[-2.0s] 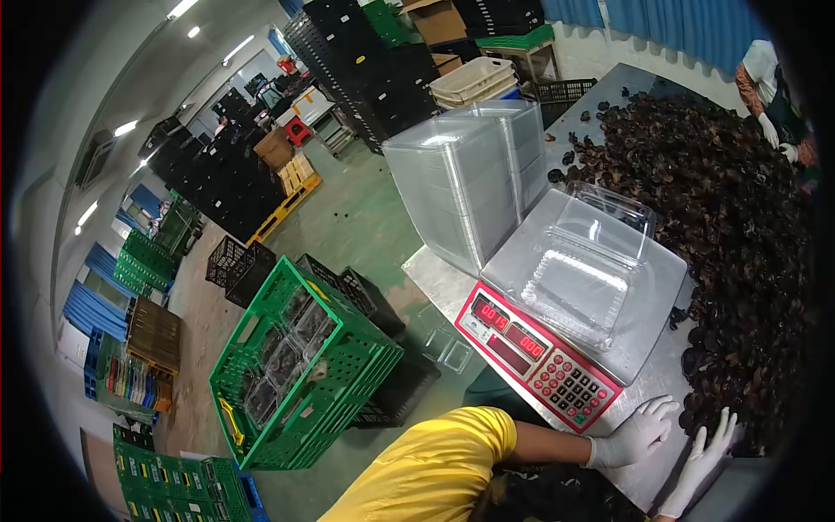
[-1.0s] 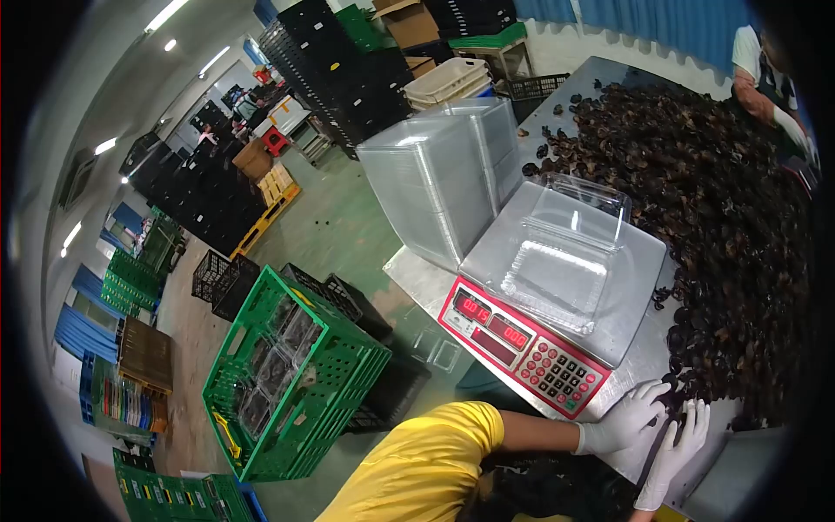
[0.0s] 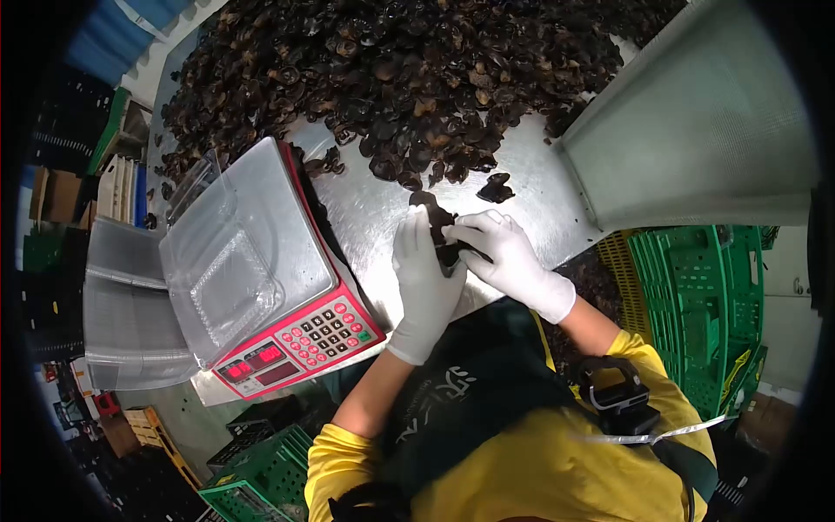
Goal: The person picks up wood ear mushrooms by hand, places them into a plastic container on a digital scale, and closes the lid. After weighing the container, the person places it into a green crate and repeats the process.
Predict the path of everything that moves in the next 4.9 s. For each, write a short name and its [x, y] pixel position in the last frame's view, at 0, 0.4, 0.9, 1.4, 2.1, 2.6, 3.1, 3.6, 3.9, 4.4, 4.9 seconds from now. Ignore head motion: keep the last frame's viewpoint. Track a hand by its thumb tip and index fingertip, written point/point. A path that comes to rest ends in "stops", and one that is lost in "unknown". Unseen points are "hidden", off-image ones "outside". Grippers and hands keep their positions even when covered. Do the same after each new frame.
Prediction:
left hand: [458, 258]/[421, 209] [458, 268]/[408, 222] [458, 269]/[409, 225] [463, 269]/[410, 221] [465, 268]/[408, 218] [463, 270]/[408, 219] [458, 269]/[406, 220] [460, 269]/[408, 218] [457, 270]/[407, 219] [470, 272]/[415, 222] [466, 268]/[397, 217]
right hand: [471, 247]/[456, 226] [469, 220]/[460, 197] [527, 238]/[527, 229] [460, 199]/[451, 175] [476, 90]/[491, 77] [538, 192]/[538, 181] [450, 109]/[446, 91] [437, 75]/[447, 67] [477, 111]/[483, 109] [469, 173]/[474, 131] [409, 180]/[402, 153]

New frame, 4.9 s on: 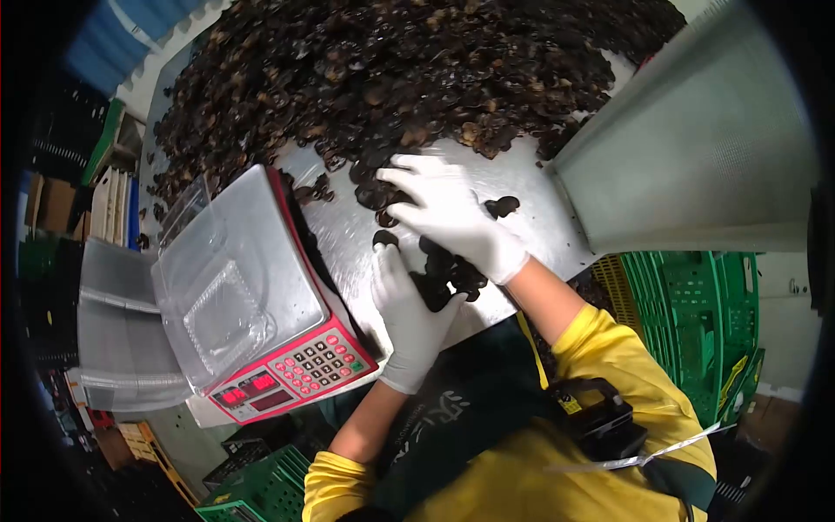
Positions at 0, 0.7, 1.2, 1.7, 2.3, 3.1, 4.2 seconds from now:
large handful of wood ear mushrooms: [444, 261] [450, 241] stops
right hand: [398, 210]/[392, 182] [483, 148]/[486, 147] [504, 171]/[503, 159] [561, 285]/[561, 275] [526, 209]/[525, 201] [473, 166]/[468, 150] [562, 286]/[562, 282]

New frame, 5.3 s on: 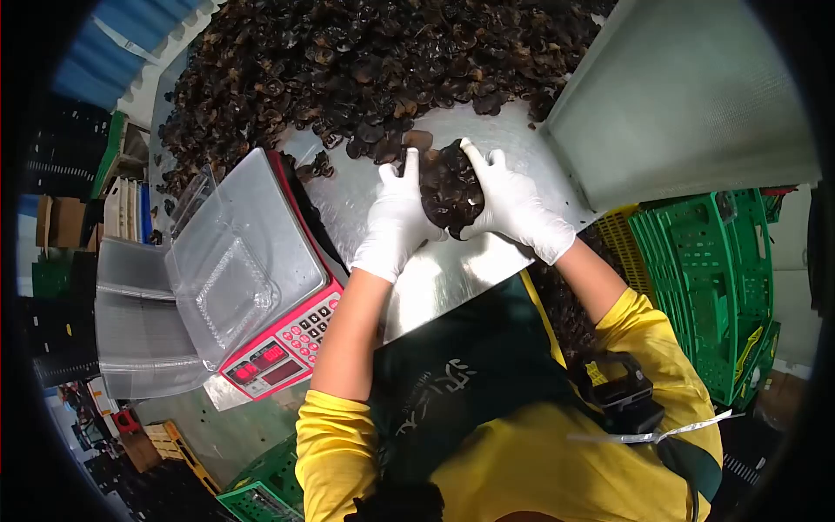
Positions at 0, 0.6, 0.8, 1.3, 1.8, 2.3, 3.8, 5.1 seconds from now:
large handful of wood ear mushrooms: [450, 189] [434, 185] [264, 236] [206, 294] [219, 289] stops
left hand: [440, 239]/[406, 152] [416, 215]/[398, 167] [269, 273]/[227, 226] [232, 314]/[178, 279] [223, 328]/[166, 296] [439, 273]/[433, 237] [408, 234]/[385, 206] [396, 226]/[388, 215]
right hand: [472, 235]/[472, 147] [429, 209]/[419, 155] [283, 244]/[246, 208] [237, 297]/[200, 249] [317, 188]/[308, 168] [554, 283]/[545, 259] [466, 158]/[455, 136] [479, 243]/[473, 238]

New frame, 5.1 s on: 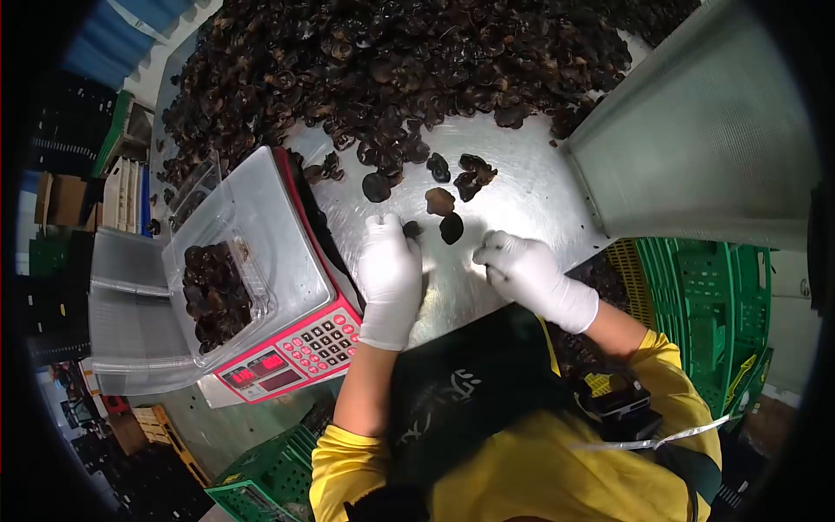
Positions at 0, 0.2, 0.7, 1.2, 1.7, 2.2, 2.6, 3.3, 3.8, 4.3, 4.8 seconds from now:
small handful of wood ear mushrooms: [415, 230] [431, 217] [452, 204] [442, 239] [183, 293] [186, 287] [186, 289] [186, 289] hidden hidden hidden
curled brown wood ear mushroom: [476, 174] [476, 174] [479, 170] [492, 164] hidden hidden hidden hidden hidden hidden hidden
dark wood ear mushroom: hidden hidden hidden hidden hidden hidden hidden hidden hidden [391, 161] [459, 150]
left hand: [407, 239]/[400, 227] [426, 232]/[415, 211] [458, 222]/[444, 192] [439, 249]/[429, 224] [190, 303]/[158, 284] [174, 331]/[148, 311] [159, 361]/[140, 347] [207, 338]/[149, 306] [194, 356]/[157, 332] [344, 326]/[327, 290] [407, 214]/[384, 184]
right hand: [492, 263]/[487, 258] [516, 187]/[503, 168] [493, 160]/[495, 143] [495, 155]/[486, 162] [581, 288]/[573, 275] [200, 294]/[182, 275] [266, 241]/[250, 215] [385, 189]/[367, 171] [440, 190]/[443, 145] [400, 175]/[395, 161] [465, 146]/[452, 147]

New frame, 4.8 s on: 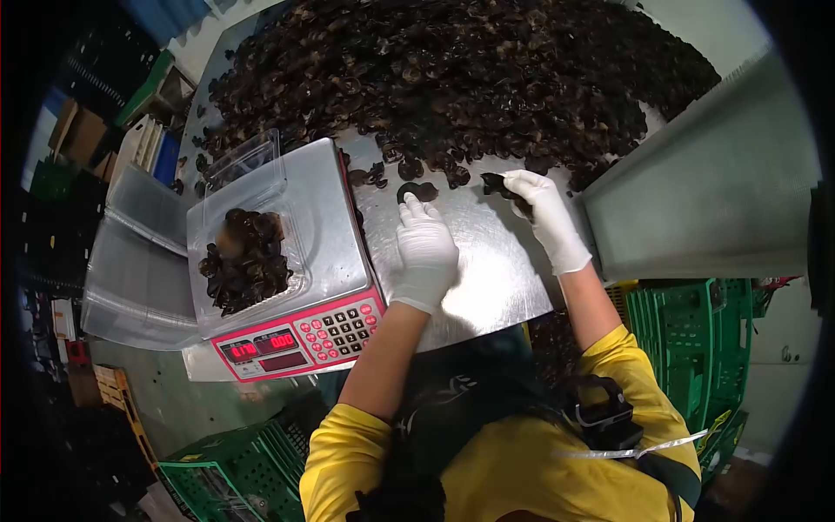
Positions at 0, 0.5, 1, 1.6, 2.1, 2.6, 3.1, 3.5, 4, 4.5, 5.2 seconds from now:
clear plastic clamshell container: [248, 240] [248, 240] [248, 240] [248, 240] [248, 240] [248, 240] [262, 240] [275, 235] [253, 263] [272, 258] [281, 262]
large handful of wood ear mushrooms: [247, 262] [247, 262] [247, 262] [247, 262] [247, 262] [247, 262] [265, 260] [257, 267] [246, 268] [266, 260] [279, 271]
dark wood ear mushroom: [496, 184] [493, 208] [482, 248] [371, 218] [237, 242] [241, 249] hidden hidden hidden hidden hidden
left hand: [437, 231]/[421, 201] [413, 263]/[407, 214] [262, 298]/[250, 267] [181, 311]/[162, 289] [177, 322]/[160, 301] [162, 270]/[158, 250] [187, 256]/[192, 240] [187, 222]/[195, 216] [175, 276]/[191, 253] [235, 302]/[221, 287] [243, 336]/[226, 301]
right hand: [505, 181]/[492, 180] [506, 212]/[504, 200] [504, 250]/[497, 240] [382, 231]/[371, 213] [245, 253]/[230, 237] [330, 259]/[313, 220] [333, 283]/[329, 232] [270, 278]/[248, 250] [312, 272]/[296, 252] [316, 258]/[319, 258] [348, 279]/[340, 258]

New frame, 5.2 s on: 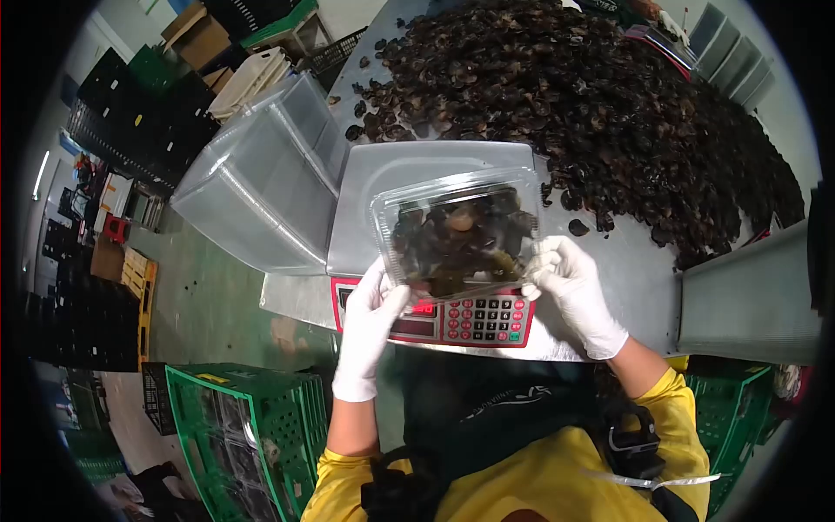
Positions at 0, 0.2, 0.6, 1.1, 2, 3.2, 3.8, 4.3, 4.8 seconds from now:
clear plastic clamshell container: [458, 234] [476, 234] [495, 222] [481, 224] [474, 207] [480, 221] [477, 222] [478, 216] [521, 213]
large handful of wood ear mushrooms: [461, 241] [476, 242] [496, 228] [481, 222] [485, 221] [481, 222] [480, 227] [479, 223] [515, 220]
left hand: [407, 287]/[393, 248] [421, 300]/[410, 259] [443, 284]/[432, 249] [424, 271]/[425, 246] [451, 189]/[454, 180] [408, 193]/[411, 171] [424, 268]/[423, 240] [427, 275]/[415, 250] [450, 281]/[436, 254]
right hand: [535, 273]/[532, 252] [548, 268]/[553, 248] [568, 264]/[565, 244] [555, 251]/[546, 238] [581, 219]/[546, 239] [578, 220]/[547, 241] [554, 258]/[552, 250] [559, 262]/[559, 247] [585, 256]/[591, 245]

